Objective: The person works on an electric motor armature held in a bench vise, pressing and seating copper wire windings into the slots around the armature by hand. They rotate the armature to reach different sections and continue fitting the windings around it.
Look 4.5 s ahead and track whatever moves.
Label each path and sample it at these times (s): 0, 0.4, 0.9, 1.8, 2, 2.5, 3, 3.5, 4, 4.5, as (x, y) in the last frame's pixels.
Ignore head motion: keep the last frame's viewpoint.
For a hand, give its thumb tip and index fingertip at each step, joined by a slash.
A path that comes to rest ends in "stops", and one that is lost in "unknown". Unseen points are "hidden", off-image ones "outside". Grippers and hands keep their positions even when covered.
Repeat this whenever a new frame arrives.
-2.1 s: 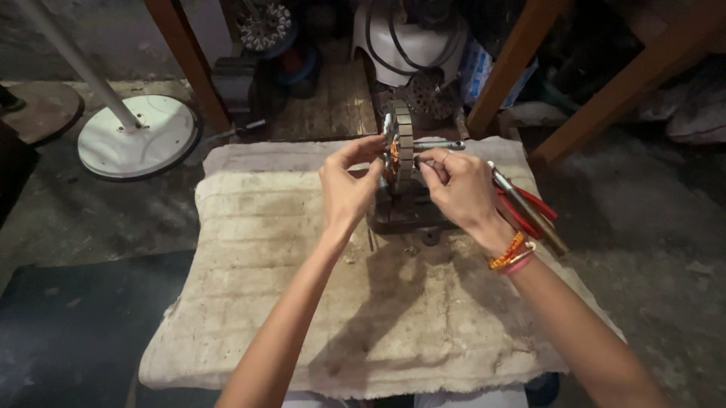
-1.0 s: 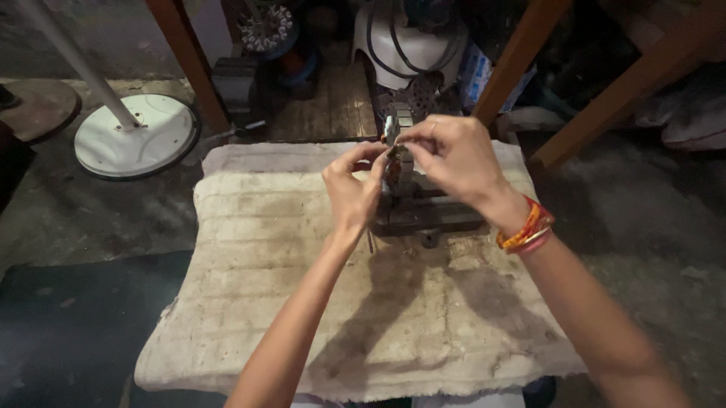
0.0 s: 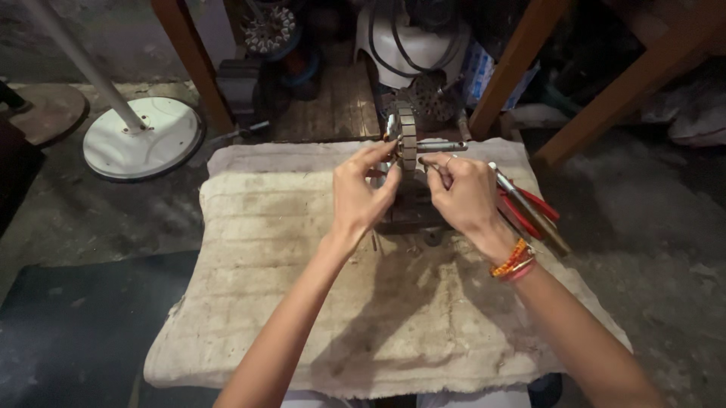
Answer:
left hand: (396, 166)/(394, 139) (408, 188)/(398, 154) (391, 165)/(390, 158) (389, 152)/(390, 150) (382, 162)/(384, 160) (385, 152)/(382, 153) (392, 144)/(389, 141) (393, 147)/(386, 79) (405, 156)/(416, 99) (395, 152)/(419, 93)
right hand: (432, 167)/(425, 156) (414, 174)/(414, 168) (411, 160)/(406, 150) (429, 132)/(420, 125) (424, 139)/(417, 133) (434, 138)/(424, 127) (442, 135)/(434, 129) (449, 155)/(436, 141) (470, 154)/(455, 146) (490, 118)/(474, 93)

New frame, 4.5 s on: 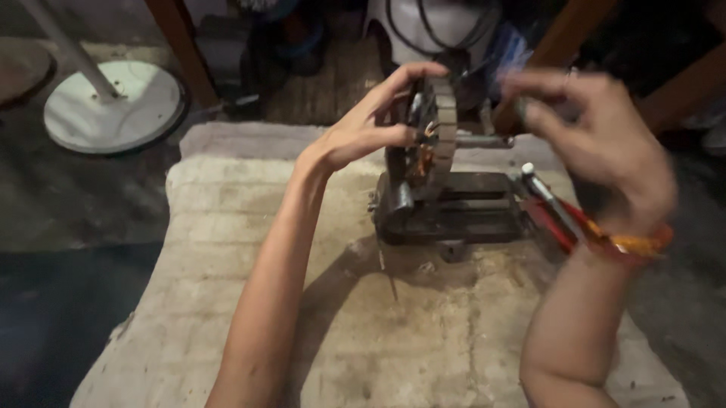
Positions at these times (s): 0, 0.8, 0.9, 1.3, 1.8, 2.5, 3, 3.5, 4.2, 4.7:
left hand: (408, 144)/(441, 74) (425, 136)/(444, 65) (410, 128)/(409, 69) (414, 127)/(409, 136) (415, 136)/(408, 143) (416, 134)/(410, 143) (417, 132)/(411, 144) (415, 132)/(406, 145) (416, 131)/(409, 145) (418, 133)/(415, 144)
right hand: (523, 110)/(505, 79) (456, 106)/(440, 128) (459, 113)/(444, 127) (465, 137)/(450, 122) (461, 141)/(452, 133) (453, 136)/(448, 133) (453, 136)/(446, 133) (453, 133)/(445, 131) (457, 130)/(447, 121) (461, 132)/(450, 125)

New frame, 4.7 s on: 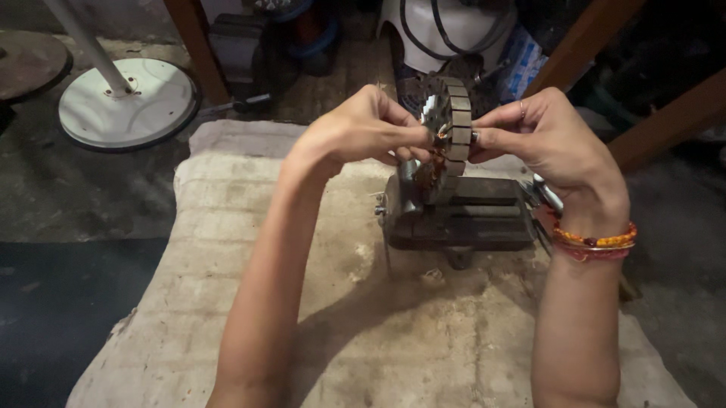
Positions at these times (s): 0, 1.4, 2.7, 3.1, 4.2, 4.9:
motor armature with copper windings: (450, 137) (442, 140) (438, 140) (443, 140) (431, 127) (424, 124)
left hand: (430, 136)/(426, 147) (443, 133)/(428, 83) (430, 156)/(448, 80) (424, 173)/(457, 55) (437, 194)/(438, 182) (412, 148)/(413, 136)
right hand: (474, 137)/(462, 129) (465, 169)/(453, 124) (474, 140)/(467, 131) (479, 176)/(471, 161) (480, 161)/(453, 132) (466, 144)/(454, 135)

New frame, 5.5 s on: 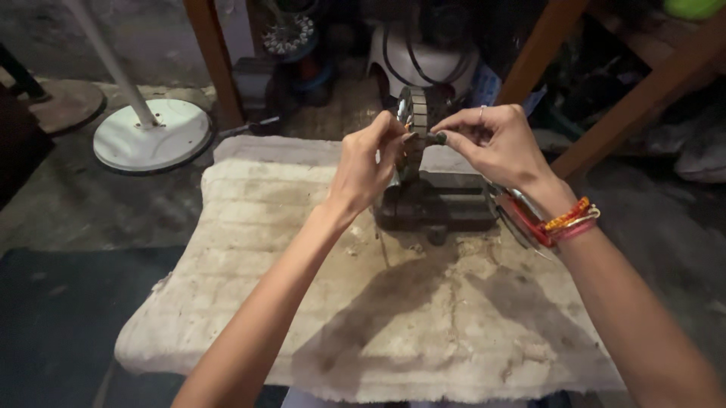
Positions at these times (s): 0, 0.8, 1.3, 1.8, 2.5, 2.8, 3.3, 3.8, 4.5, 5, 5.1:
left hand: (402, 137)/(397, 133) (399, 131)/(395, 130) (398, 124)/(396, 124) (390, 118)/(398, 115) (396, 150)/(401, 118) (427, 159)/(428, 133) (390, 139)/(386, 140) (392, 125)/(394, 122) (409, 162)/(403, 112) (418, 151)/(406, 112) (416, 152)/(405, 112)
right hand: (446, 134)/(437, 127) (441, 129)/(430, 120) (440, 119)/(437, 108) (435, 135)/(430, 125) (446, 155)/(438, 145) (437, 155)/(433, 146) (440, 119)/(431, 111) (439, 120)/(433, 113) (437, 149)/(432, 140) (462, 136)/(457, 129) (463, 144)/(454, 133)

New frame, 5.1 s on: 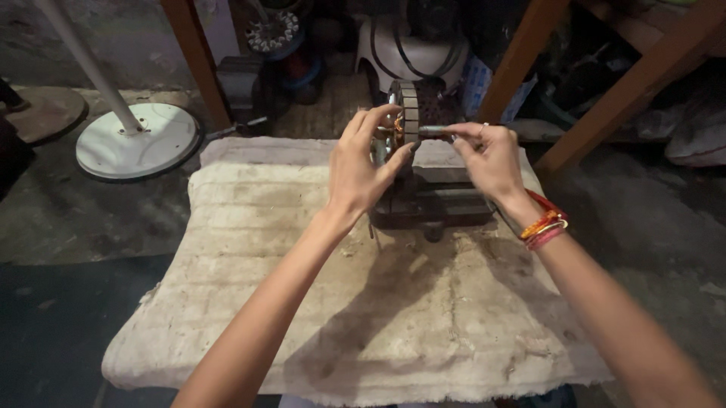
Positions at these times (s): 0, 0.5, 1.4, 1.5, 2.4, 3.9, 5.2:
left hand: (408, 147)/(395, 107) (410, 155)/(396, 112) (399, 126)/(394, 121) (397, 128)/(393, 121) (391, 136)/(387, 123) (395, 135)/(390, 130) (394, 148)/(389, 118)
right hand: (455, 138)/(445, 127) (442, 170)/(423, 153) (450, 146)/(429, 121) (450, 149)/(434, 131) (437, 144)/(431, 139) (439, 125)/(427, 115) (443, 158)/(429, 151)

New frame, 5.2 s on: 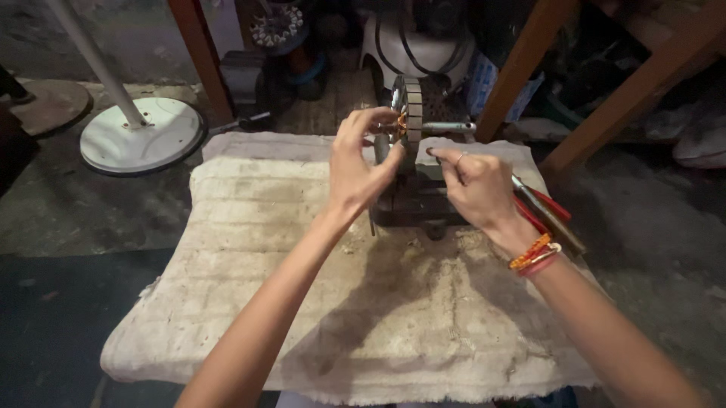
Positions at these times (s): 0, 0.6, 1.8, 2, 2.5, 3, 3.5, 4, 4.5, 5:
left hand: (397, 145)/(393, 114) (418, 143)/(420, 116) (426, 167)/(439, 152) (419, 165)/(430, 157) (391, 121)/(396, 124) (398, 127)/(404, 131) (390, 122)/(397, 125) (370, 126)/(379, 127) (382, 112)/(382, 106) (391, 112)/(392, 101)
right hand: (447, 156)/(432, 149) (441, 148)/(424, 137) (432, 115)/(425, 106) (429, 124)/(426, 114) (432, 125)/(427, 121) (432, 124)/(428, 119) (433, 123)/(430, 116) (430, 123)/(425, 120) (436, 128)/(427, 121) (460, 116)/(438, 109)

